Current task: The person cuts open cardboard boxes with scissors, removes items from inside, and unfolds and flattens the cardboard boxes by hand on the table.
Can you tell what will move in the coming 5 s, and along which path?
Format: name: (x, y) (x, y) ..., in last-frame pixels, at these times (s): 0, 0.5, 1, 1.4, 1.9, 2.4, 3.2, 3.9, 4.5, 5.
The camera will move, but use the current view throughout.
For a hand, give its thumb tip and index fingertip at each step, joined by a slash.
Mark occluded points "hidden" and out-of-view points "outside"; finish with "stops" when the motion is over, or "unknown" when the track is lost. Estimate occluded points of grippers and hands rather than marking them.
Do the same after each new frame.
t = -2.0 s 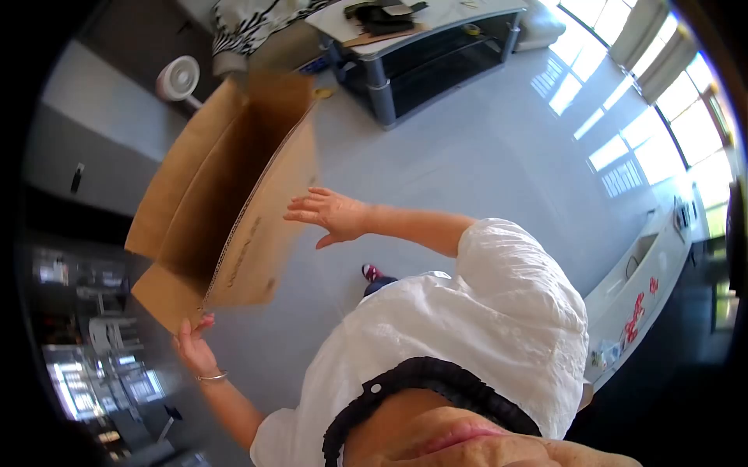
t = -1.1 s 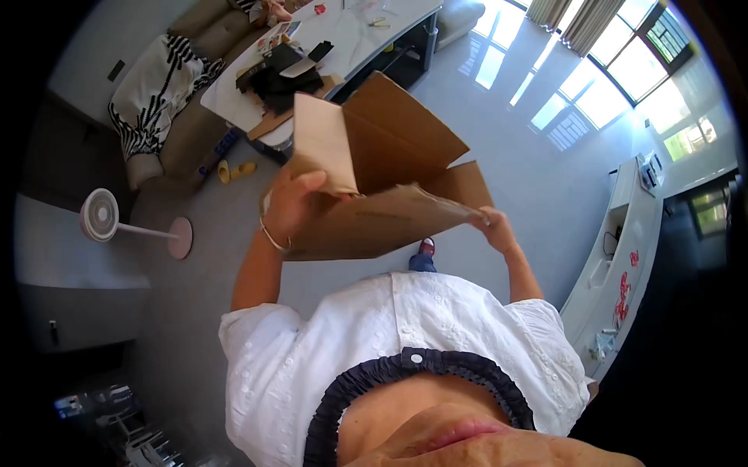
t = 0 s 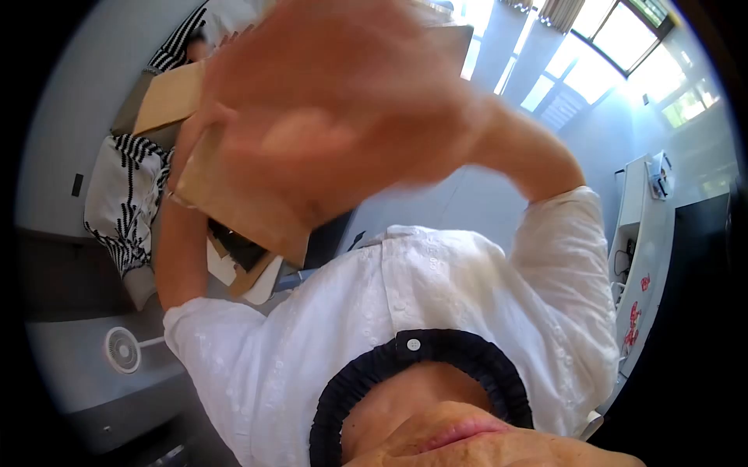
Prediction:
brown cardboard box: (240, 193) (187, 123) (207, 121) (191, 113) (218, 107) outside outside outside outside outside
gold-handled scissors: (334, 96) (334, 96) (328, 107) (328, 80) (353, 14) outside outside (349, 10) (386, 48) outside
left hand: (224, 105)/(240, 85) (90, 236)/(91, 230) (98, 211)/(106, 198) (97, 208)/(100, 195) (117, 208)/(124, 199) unknown
right hand: (364, 123)/(347, 114) (375, 88)/(372, 87) (335, 111)/(329, 108) (337, 80)/(338, 79) (358, 16)/(367, 18) outside/(372, 0) outside (355, 10)/(367, 18) (385, 48)/(398, 58) outside

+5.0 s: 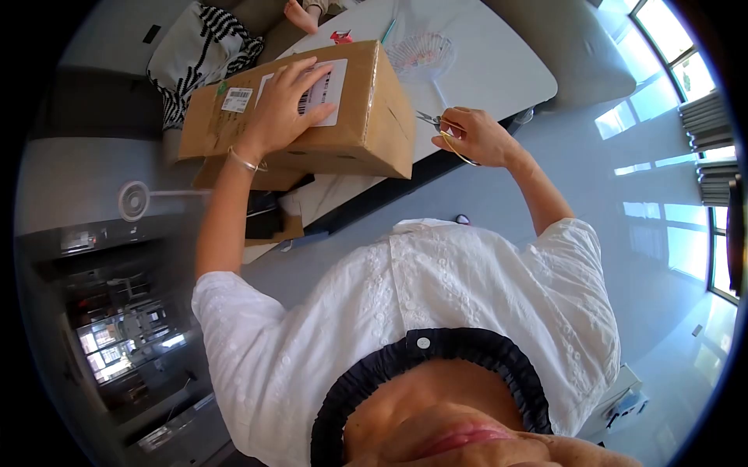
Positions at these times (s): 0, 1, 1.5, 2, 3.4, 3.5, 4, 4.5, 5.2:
brown cardboard box: (306, 117) (319, 122) (298, 129) (282, 131) (281, 193) (284, 197) (291, 209) (293, 207) (248, 210)
gold-handled scissors: (442, 125) (410, 121) (476, 21) (418, 99) (294, 140) (295, 146) (284, 162) (296, 148) (305, 163)
left hand: (327, 104)/(328, 64) (356, 100)/(357, 61) (323, 93)/(330, 44) (349, 121)/(338, 71) (341, 206)/(292, 223) (339, 209)/(294, 226) (331, 226)/(290, 242) (333, 231)/(287, 240) (275, 218)/(220, 225)
right hand: (436, 136)/(455, 133) (403, 129)/(433, 142) (385, 22)/(402, 49) (401, 98)/(415, 105) (279, 162)/(276, 136) (278, 167)/(275, 143) (277, 186)/(271, 156) (292, 175)/(292, 141) (284, 168)/(289, 143)

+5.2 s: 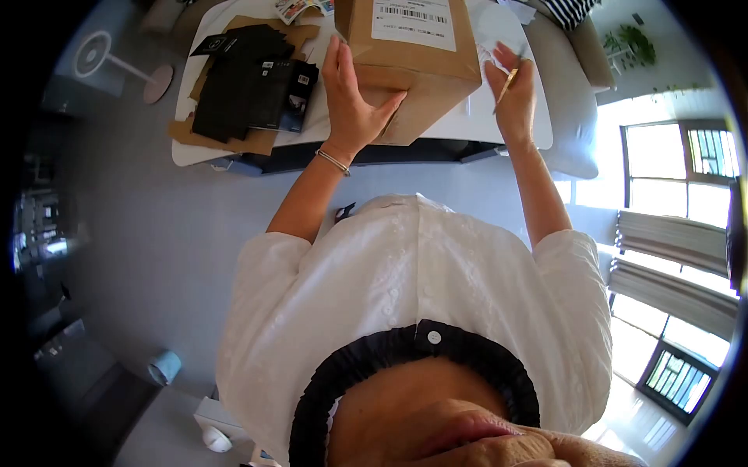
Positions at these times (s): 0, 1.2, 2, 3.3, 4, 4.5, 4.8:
brown cardboard box: (407, 58) (396, 34) (357, 32) (337, 25) (356, 11) outside outside
gold-handled scissors: (511, 77) (479, 72) (467, 60) (444, 59) (475, 48) (495, 48) (503, 60)
left hand: (404, 92)/(348, 42) (395, 78)/(371, 44) (388, 82)/(374, 50) (382, 78)/(386, 55) (399, 75)/(399, 49) (409, 72)/(407, 42) (399, 66)/(402, 30)
right hand: (485, 62)/(501, 50) (465, 89)/(505, 85) (448, 76)/(483, 75) (431, 68)/(475, 73) (469, 55)/(510, 58) (497, 60)/(516, 70) (502, 70)/(532, 84)

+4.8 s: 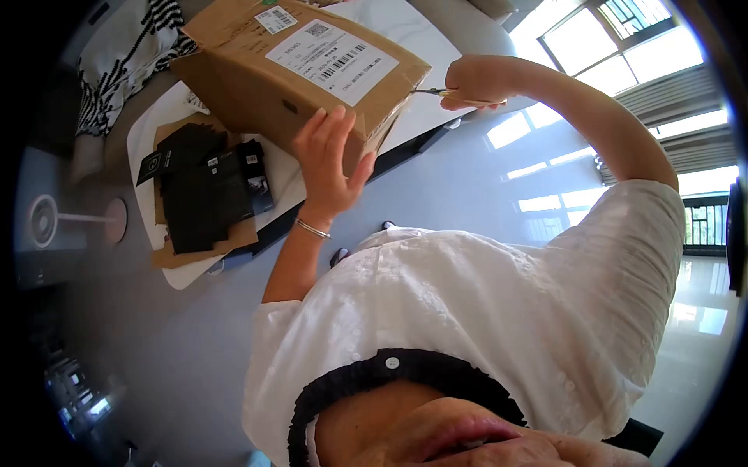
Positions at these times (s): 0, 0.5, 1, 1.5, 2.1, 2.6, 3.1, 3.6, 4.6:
brown cardboard box: (306, 82) (325, 72) (328, 71) (332, 68) (324, 68) (324, 67) (392, 58) (434, 68) (432, 67)
left hand: (364, 148)/(352, 115) (375, 119)/(376, 85) (388, 112)/(385, 80) (397, 111)/(392, 82) (395, 112)/(389, 84) (396, 111)/(390, 83) (471, 113)/(445, 72) (462, 102)/(473, 63) (460, 100)/(474, 63)
right hand: (449, 104)/(481, 105) (459, 108)/(467, 85) (458, 103)/(478, 98) (451, 118)/(463, 96) (450, 112)/(470, 103) (462, 103)/(486, 113) (437, 107)/(453, 95) (443, 110)/(464, 98) (446, 101)/(461, 90)

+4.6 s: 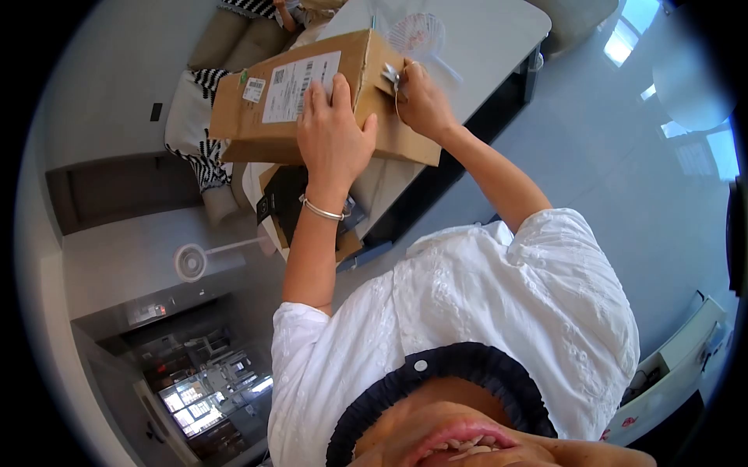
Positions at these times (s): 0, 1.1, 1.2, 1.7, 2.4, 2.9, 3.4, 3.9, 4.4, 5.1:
brown cardboard box: (325, 103) (316, 107) (319, 107) (314, 127) (346, 113) (359, 76) (350, 40) (346, 17) (343, 17) (337, 24)
gold-handled scissors: (396, 82) (421, 84) (426, 86) (370, 77) (383, 49) (406, 18) (528, 51) (505, 57) (487, 45) (479, 43)
left hand: (367, 114)/(339, 75) (353, 122)/(326, 82) (351, 123)/(326, 83) (408, 137)/(413, 117) (460, 119)/(450, 95) (464, 92)/(459, 82) (428, 58)/(417, 37) (397, 45)/(387, 19) (396, 44)/(383, 19) (406, 52)/(386, 27)
right hand: (396, 101)/(404, 79) (416, 91)/(410, 69) (421, 94)/(413, 72) (374, 77)/(382, 66) (384, 35)/(396, 32) (405, 2)/(418, 2) (526, 59)/(541, 58) (511, 64)/(512, 38) (491, 50)/(493, 23) (493, 45)/(493, 27)

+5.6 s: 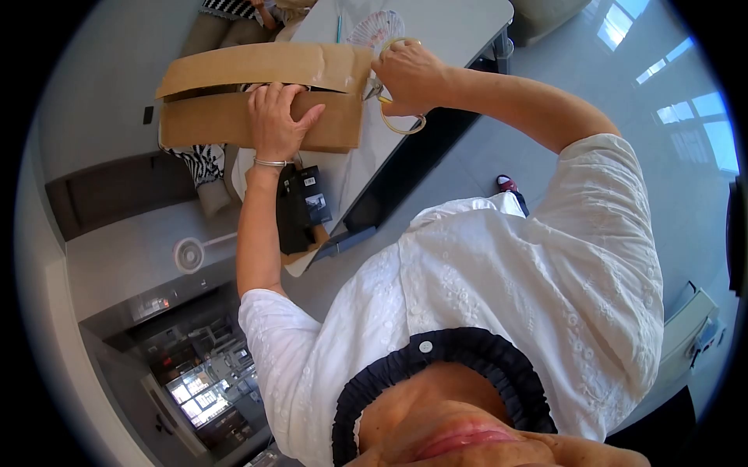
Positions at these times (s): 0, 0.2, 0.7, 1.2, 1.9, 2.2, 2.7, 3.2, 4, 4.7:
brown cardboard box: (263, 99) (260, 96) (266, 103) (265, 102) (264, 105) (265, 104) (267, 104) (263, 107) (260, 119) (254, 135)
gold-handled scissors: (383, 93) (381, 90) (387, 97) (384, 88) (378, 99) (379, 96) (388, 93) (381, 98) (329, 73) (306, 83)
left hand: (322, 106)/(301, 91) (321, 102)/(300, 88) (321, 103)/(301, 91) (323, 102)/(301, 89) (316, 100)/(294, 89) (322, 97)/(299, 87) (329, 99)/(305, 86) (324, 100)/(301, 89) (320, 90)/(317, 82) (305, 104)/(304, 97)
right hand: (393, 100)/(396, 73) (389, 97)/(395, 71) (388, 112)/(408, 99) (397, 97)/(392, 71) (385, 107)/(380, 74) (392, 99)/(388, 74) (403, 100)/(400, 81) (393, 106)/(399, 91) (336, 79)/(341, 55) (318, 94)/(317, 69)

